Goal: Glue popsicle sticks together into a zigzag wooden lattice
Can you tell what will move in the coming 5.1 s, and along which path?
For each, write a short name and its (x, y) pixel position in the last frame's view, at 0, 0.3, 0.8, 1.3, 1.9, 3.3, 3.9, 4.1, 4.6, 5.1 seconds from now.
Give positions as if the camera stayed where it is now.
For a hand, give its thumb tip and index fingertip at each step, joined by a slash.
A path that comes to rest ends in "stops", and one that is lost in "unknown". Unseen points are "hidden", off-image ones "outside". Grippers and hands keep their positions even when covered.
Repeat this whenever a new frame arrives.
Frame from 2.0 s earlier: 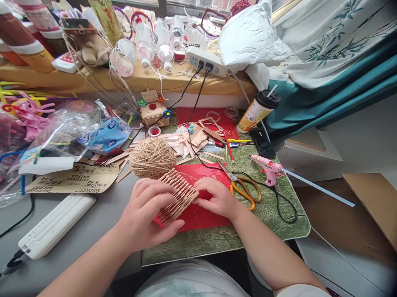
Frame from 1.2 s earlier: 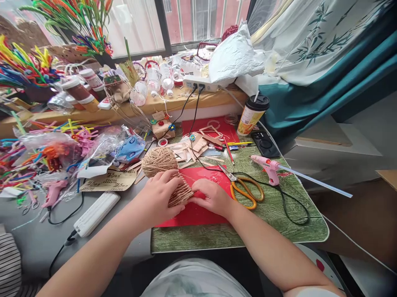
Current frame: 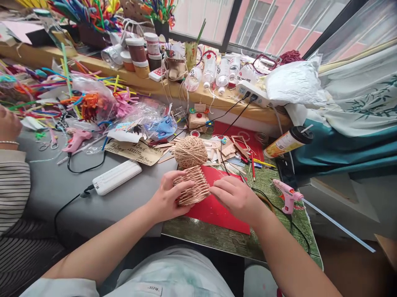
stacked popsicle stick lattice holder: (193, 186) (192, 186) (192, 185) (192, 185) (190, 185) (187, 198) (188, 212) (188, 211) (189, 206) (191, 207)
left hand: (189, 200)/(193, 184) (190, 201)/(194, 184) (187, 201)/(193, 183) (186, 200)/(192, 182) (185, 200)/(190, 183) (182, 217)/(186, 223) (173, 237)/(176, 252) (171, 243)/(175, 234) (184, 225)/(187, 190) (181, 221)/(197, 191)
right hand: (218, 193)/(207, 192) (218, 194)/(207, 192) (218, 191)/(207, 188) (217, 193)/(208, 192) (212, 196)/(204, 185) (210, 210)/(207, 215) (208, 206)/(203, 204) (209, 205)/(203, 203) (210, 202)/(203, 200) (213, 200)/(205, 191)

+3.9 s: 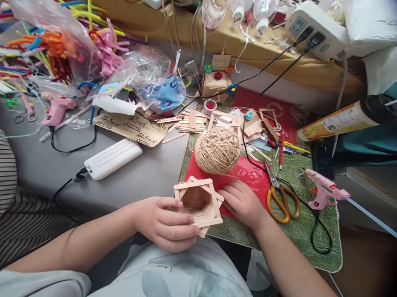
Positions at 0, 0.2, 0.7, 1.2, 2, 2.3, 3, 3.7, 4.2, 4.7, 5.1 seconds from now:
stacked popsicle stick lattice holder: (198, 205) (200, 204) (203, 204) (206, 207) (200, 202) (207, 199) (233, 143) (223, 137) (218, 127) (210, 117) (207, 113)
ball of jute twine: (218, 150) (218, 150) (218, 150) (218, 150) (224, 153) (274, 148) (299, 144) (280, 144) stops
left hand: (182, 232)/(186, 252) (179, 236)/(185, 237) (195, 223)/(202, 186) (191, 221)/(216, 189) (186, 220)/(195, 174) (189, 214)/(200, 170) (221, 166)/(225, 117) (218, 150)/(207, 110) (215, 137)/(198, 106) (207, 127)/(186, 103) (202, 124)/(185, 100)
right hand: (223, 197)/(216, 194) (223, 196)/(216, 194) (225, 193)/(216, 190) (230, 192)/(221, 182) (216, 165)/(237, 137) (275, 153)/(288, 135) (275, 150)/(328, 139) (251, 166)/(254, 151) (250, 166)/(253, 155) (231, 190)/(228, 188) (237, 190)/(232, 192)

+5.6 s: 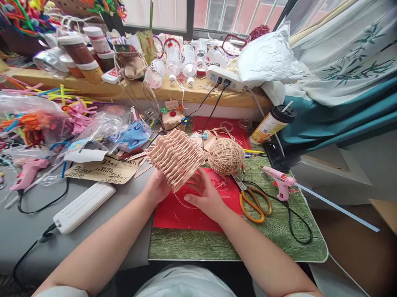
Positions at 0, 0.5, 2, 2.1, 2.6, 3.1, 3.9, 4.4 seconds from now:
stacked popsicle stick lattice holder: (177, 158) (177, 157) (172, 152) (165, 149) (155, 146) (161, 150) (167, 154) (170, 152)
left hand: (165, 168)/(179, 157) (164, 167)/(180, 157) (167, 160)/(158, 147) (160, 156)/(157, 145) (142, 151)/(152, 143) (142, 152)/(160, 143) (159, 156)/(155, 143) (163, 159)/(160, 147)
right hand: (183, 198)/(190, 167) (180, 193)/(180, 188) (188, 192)/(183, 204) (184, 198)/(180, 212) (227, 167)/(221, 176) (210, 181)/(206, 174) (216, 180)/(217, 183) (182, 193)/(183, 182)

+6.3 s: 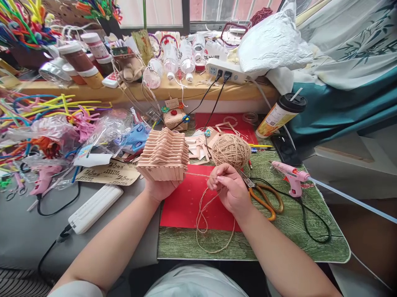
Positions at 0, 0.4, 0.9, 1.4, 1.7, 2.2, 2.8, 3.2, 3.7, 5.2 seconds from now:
stacked popsicle stick lattice holder: (164, 156) (167, 156) (184, 166) (193, 159) (191, 165) (187, 167) (184, 162) (183, 160) (185, 163) (192, 158)
left hand: (155, 155)/(174, 151) (158, 156)/(177, 152) (175, 159)/(186, 157) (165, 164)/(170, 149) (188, 190)/(175, 149) (189, 190)/(170, 146) (187, 187)/(163, 147) (187, 187)/(162, 148) (188, 186)/(162, 150) (187, 179)/(173, 155)
right hand: (217, 178)/(220, 176) (203, 184)/(201, 179) (196, 191)/(208, 160) (204, 180)/(215, 160) (200, 186)/(207, 174) (203, 189)/(204, 186) (219, 175)/(216, 179) (213, 174)/(216, 181) (210, 173)/(208, 175) (200, 180)/(200, 181)

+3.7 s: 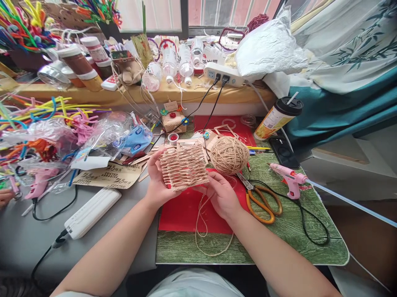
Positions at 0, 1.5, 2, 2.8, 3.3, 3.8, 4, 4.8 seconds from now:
stacked popsicle stick lattice holder: (184, 166) (191, 161) (190, 161) (183, 160) (183, 159) (185, 159) stops
left hand: (187, 190)/(161, 153) (186, 182)/(172, 157) (187, 183)/(172, 159) (177, 171)/(172, 158) (176, 169)/(174, 156) (176, 169)/(176, 157) (176, 170)/(176, 156) (181, 176)/(177, 160)
right hand: (209, 176)/(207, 177) (199, 182)/(199, 184) (197, 186)/(195, 187) (205, 181)/(202, 184) (205, 179)/(203, 184) (204, 180)/(202, 185) (203, 179)/(202, 182) (205, 183)/(206, 191)

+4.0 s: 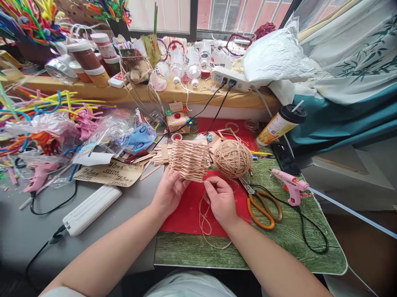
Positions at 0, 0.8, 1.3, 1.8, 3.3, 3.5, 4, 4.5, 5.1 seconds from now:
left hand: (181, 170)/(180, 157) (186, 176)/(181, 160) (184, 174)/(181, 160) (182, 174)/(179, 157) (178, 170)/(180, 156) stops
right hand: (206, 181)/(205, 184) (208, 185)/(209, 193) (207, 186)/(207, 194) (208, 183)/(208, 189) stops

